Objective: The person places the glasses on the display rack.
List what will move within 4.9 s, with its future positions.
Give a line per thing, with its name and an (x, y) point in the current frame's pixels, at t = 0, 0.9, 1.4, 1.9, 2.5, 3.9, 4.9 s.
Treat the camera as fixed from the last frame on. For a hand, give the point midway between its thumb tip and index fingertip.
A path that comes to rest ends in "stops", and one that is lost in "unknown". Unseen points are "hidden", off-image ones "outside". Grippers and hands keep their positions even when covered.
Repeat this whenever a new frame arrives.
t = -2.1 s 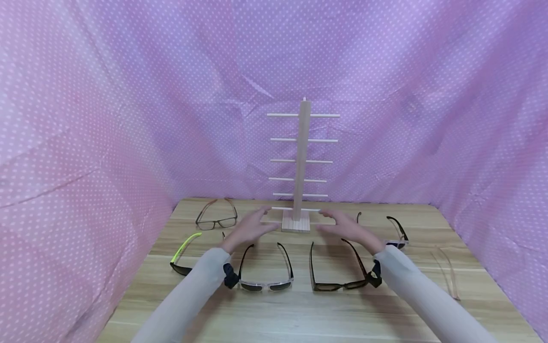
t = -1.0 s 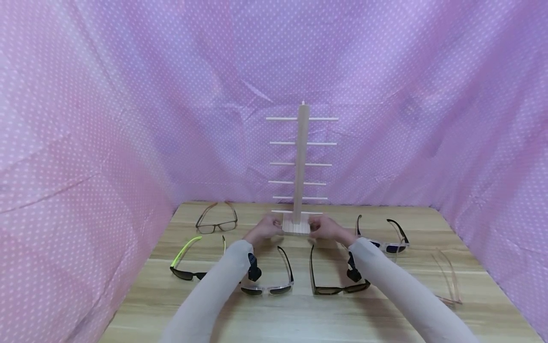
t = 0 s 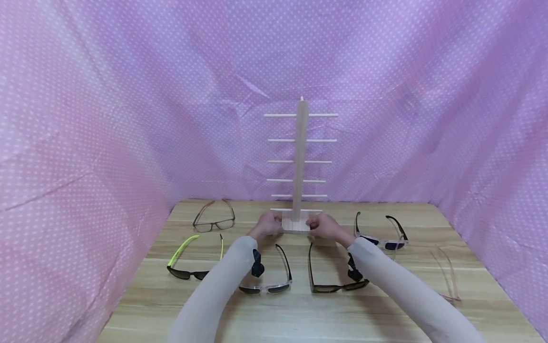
wooden glasses display rack: (299, 170) (328, 175) stops
left hand: (281, 230) (305, 235) (306, 236) (305, 236) (305, 227) (241, 260) (239, 282)
right hand: (307, 231) (329, 236) (333, 236) (333, 236) (331, 235) (284, 268) (288, 275)

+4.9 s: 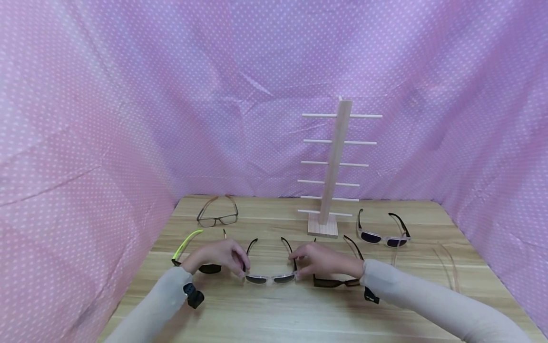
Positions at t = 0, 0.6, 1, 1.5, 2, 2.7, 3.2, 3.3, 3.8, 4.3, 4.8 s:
clear-framed sunglasses with black arms: (270, 277) (272, 277) (274, 270) (277, 251) (294, 245) (319, 247) (327, 249) (328, 249) (330, 239) (329, 225) (326, 216)
left hand: (242, 276) (244, 280) (246, 276) (249, 257) (268, 248) (295, 247) (302, 248) (303, 248) (307, 237) (306, 222) (305, 214)
right hand: (291, 270) (292, 274) (294, 265) (297, 245) (320, 241) (345, 247) (352, 249) (353, 249) (355, 240) (351, 225) (347, 217)

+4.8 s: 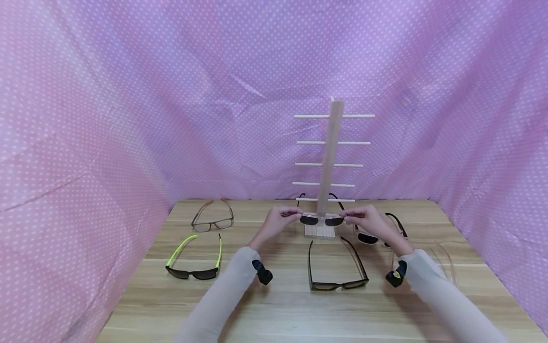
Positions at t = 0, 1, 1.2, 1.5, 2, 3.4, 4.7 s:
left hand: (300, 216) (301, 213) (302, 213) (300, 213) (300, 212) (287, 216) (180, 237)
right hand: (343, 219) (343, 217) (344, 217) (343, 217) (342, 216) (338, 218) (240, 234)

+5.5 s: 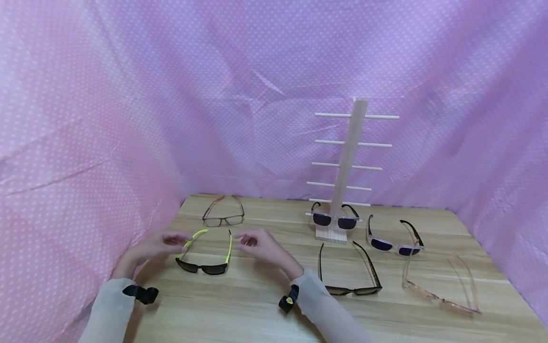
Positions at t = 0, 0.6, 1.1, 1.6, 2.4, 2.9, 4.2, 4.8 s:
black sunglasses with neon green arms: (200, 267) (201, 266) (206, 266) (215, 255) (233, 236) (266, 230) (334, 225) (340, 218)
left hand: (183, 247) (181, 255) (184, 257) (190, 251) (206, 233) (236, 224) (305, 217) (314, 210)
right hand: (233, 245) (225, 258) (225, 264) (237, 254) (258, 235) (294, 230) (366, 227) (371, 219)

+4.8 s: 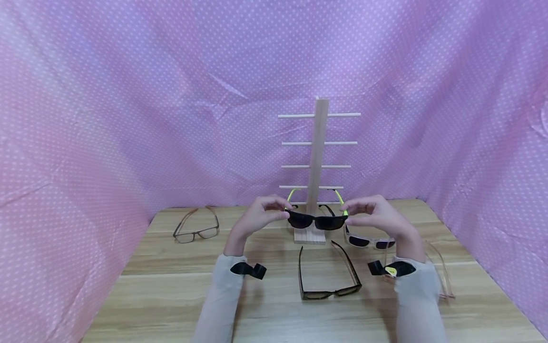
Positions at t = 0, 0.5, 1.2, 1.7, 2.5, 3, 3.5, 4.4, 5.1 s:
black sunglasses with neon green arms: (314, 219) (316, 213) (315, 206) stops
left hand: (288, 214) (290, 210) (290, 204) (289, 199) (288, 200) (288, 201) (288, 203) (287, 201) (303, 203)
right hand: (345, 217) (343, 211) (340, 206) (338, 202) (336, 201) (335, 202) (336, 203) (338, 201) (352, 196)

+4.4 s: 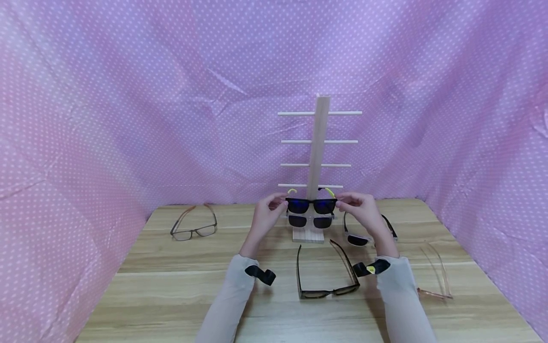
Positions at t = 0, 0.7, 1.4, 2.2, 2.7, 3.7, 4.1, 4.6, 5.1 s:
left hand: (285, 200) (302, 202) (337, 226) (346, 233) (348, 235) (350, 238) stops
right hand: (337, 200) (351, 195) (377, 209) (397, 235) (398, 240) (397, 242) (396, 242) (396, 236) (394, 231)

